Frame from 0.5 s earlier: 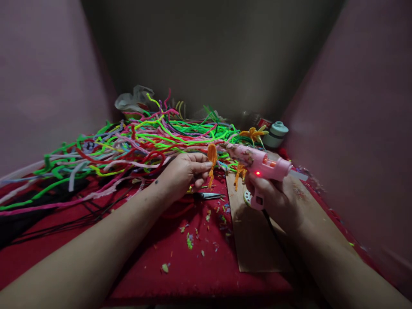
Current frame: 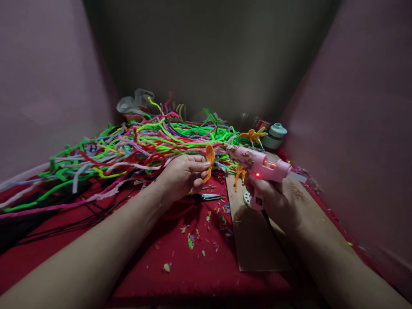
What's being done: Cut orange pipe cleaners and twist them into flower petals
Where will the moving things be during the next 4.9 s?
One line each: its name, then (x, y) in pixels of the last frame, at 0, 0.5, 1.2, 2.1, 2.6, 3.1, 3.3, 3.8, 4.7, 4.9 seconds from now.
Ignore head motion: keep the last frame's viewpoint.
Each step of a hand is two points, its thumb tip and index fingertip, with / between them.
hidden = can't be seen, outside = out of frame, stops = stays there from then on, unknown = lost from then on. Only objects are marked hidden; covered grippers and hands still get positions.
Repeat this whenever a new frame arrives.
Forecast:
pink hot glue gun: (263, 166) (322, 187) (319, 213) stops
orange pipe cleaner petal: (210, 158) (212, 158) (211, 159) (213, 160) (218, 161) (219, 164) (220, 166) stops
orange pipe cleaner petal: (243, 173) (243, 173) (243, 173) (266, 147) (247, 169) (237, 165) (236, 165) (235, 166) (231, 169) (232, 170)
left hand: (211, 167)/(206, 169) (214, 170)/(211, 168) (215, 170)/(209, 168) (218, 169)/(209, 170) (220, 170)/(212, 171) (222, 171)/(214, 176) (221, 173)/(214, 181) (222, 175)/(215, 181) stops
right hand: (248, 176)/(251, 183) (304, 195)/(303, 192) (270, 176)/(265, 175) (261, 151)/(260, 153) (244, 164)/(244, 163) (231, 164)/(227, 168) (231, 165)/(227, 167) (231, 165)/(227, 167) (231, 167)/(225, 175) (231, 167)/(226, 176)

